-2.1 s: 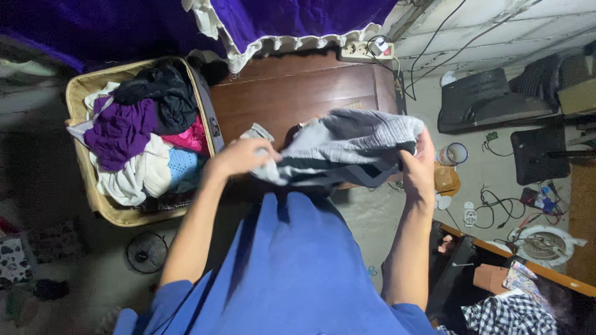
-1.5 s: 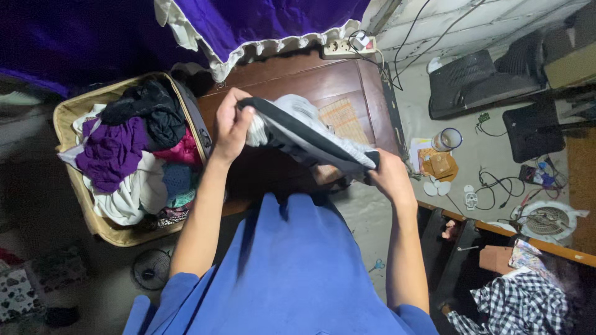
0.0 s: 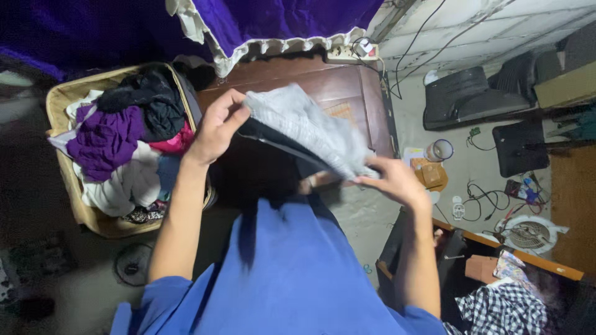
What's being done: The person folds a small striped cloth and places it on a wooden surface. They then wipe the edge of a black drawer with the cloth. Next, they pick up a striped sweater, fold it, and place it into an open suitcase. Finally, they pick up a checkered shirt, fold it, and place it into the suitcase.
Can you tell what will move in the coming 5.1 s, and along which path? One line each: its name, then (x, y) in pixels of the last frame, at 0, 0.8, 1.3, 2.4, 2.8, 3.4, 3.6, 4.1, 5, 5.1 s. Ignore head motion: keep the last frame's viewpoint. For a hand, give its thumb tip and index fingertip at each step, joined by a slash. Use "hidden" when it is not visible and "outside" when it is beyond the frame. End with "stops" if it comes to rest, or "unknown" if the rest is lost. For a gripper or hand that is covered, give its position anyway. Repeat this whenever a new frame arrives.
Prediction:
gray, black and white striped sweater: (303, 132) (248, 215) (289, 248) (172, 169) (160, 171) (158, 173) (162, 169) (154, 163) stops
left hand: (251, 109)/(252, 109) (197, 197)/(201, 191) (217, 254)/(235, 251) (102, 171)/(71, 145) (86, 175)/(63, 150) (99, 180)/(85, 154) (111, 189)/(100, 167) (129, 199)/(128, 196) (352, 265)/(362, 264) (366, 266)/(376, 267)
right hand: (359, 183)/(365, 168) (260, 249)/(264, 223) (309, 277)/(322, 249) (180, 167)/(185, 158) (145, 153)/(158, 131) (144, 188)/(155, 165) (148, 186)/(159, 163) (199, 208)/(211, 190) (359, 313)/(376, 316) (366, 316)/(382, 320)

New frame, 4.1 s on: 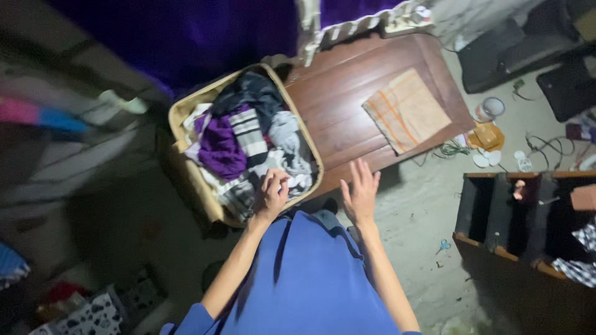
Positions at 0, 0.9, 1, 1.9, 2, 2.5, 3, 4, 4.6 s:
black and white checkered shirt: (584, 253) (584, 253) (584, 253) (584, 253) (584, 253) (585, 248) (562, 254) (537, 222) (510, 200)
left hand: (284, 181)/(286, 176) (504, 212)/(516, 208) (518, 212)/(531, 210) (591, 213)/(595, 210) (587, 212)/(589, 208) outside outside (578, 206)/(565, 209) outside/(586, 228)
right hand: (342, 182)/(352, 162) (509, 267)/(527, 268) (517, 269)/(533, 272) outside outside outside outside outside (588, 228)/outside

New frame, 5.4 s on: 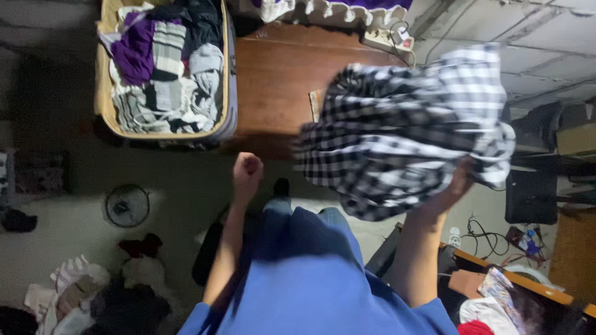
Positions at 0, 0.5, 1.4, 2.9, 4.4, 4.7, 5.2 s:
black and white checkered shirt: (405, 135) (304, 86) (286, 89) (311, 102) (157, 44) (124, 38) (149, 52)
left hand: (260, 164)/(257, 164) (254, 131)/(252, 127) (266, 101)/(247, 78) (294, 90)/(306, 96) (76, 89)/(112, 76) (77, 42)/(65, 32) (141, 38)/(139, 31)
right hand: (445, 172)/(460, 154) (371, 104)/(376, 99) (305, 87)/(322, 78) (305, 87)/(319, 74) (165, 38)/(177, 16) (140, 47)/(151, 21) (140, 21)/outside

